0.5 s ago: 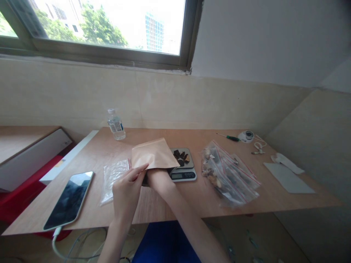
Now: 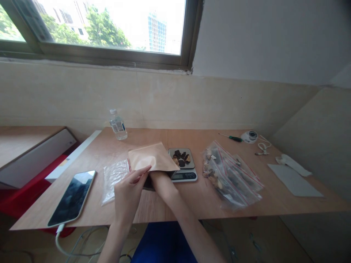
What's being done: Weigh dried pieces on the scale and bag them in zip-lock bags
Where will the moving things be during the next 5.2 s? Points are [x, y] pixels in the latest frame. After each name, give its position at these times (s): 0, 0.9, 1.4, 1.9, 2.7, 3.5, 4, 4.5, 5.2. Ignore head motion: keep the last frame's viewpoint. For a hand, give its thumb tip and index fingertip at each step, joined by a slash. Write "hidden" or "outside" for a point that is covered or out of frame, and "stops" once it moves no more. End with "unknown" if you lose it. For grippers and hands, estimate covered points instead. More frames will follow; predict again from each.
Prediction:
clear zip-lock bag of pale dried pieces: [213, 175] [210, 182] [203, 187] stops
left hand: [147, 172]/[150, 167] [145, 168]/[146, 163] [146, 169]/[148, 164] [148, 174]/[150, 168] [140, 166]/[143, 161] [150, 162]/[152, 159] [157, 173]/[161, 167] [151, 167]/[154, 163] [145, 162]/[147, 159]

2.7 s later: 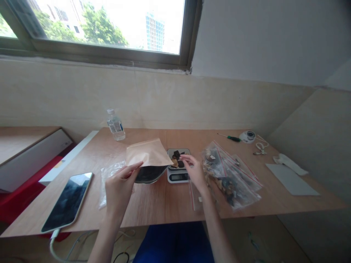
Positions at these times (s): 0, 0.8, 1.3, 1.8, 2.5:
left hand: [139, 168]/[142, 163] [149, 164]/[152, 160] [157, 175]/[160, 169] [150, 169]/[153, 164] [144, 164]/[146, 160]
right hand: [184, 160]/[180, 156] [148, 168]/[146, 167] [143, 173]/[146, 162] unknown

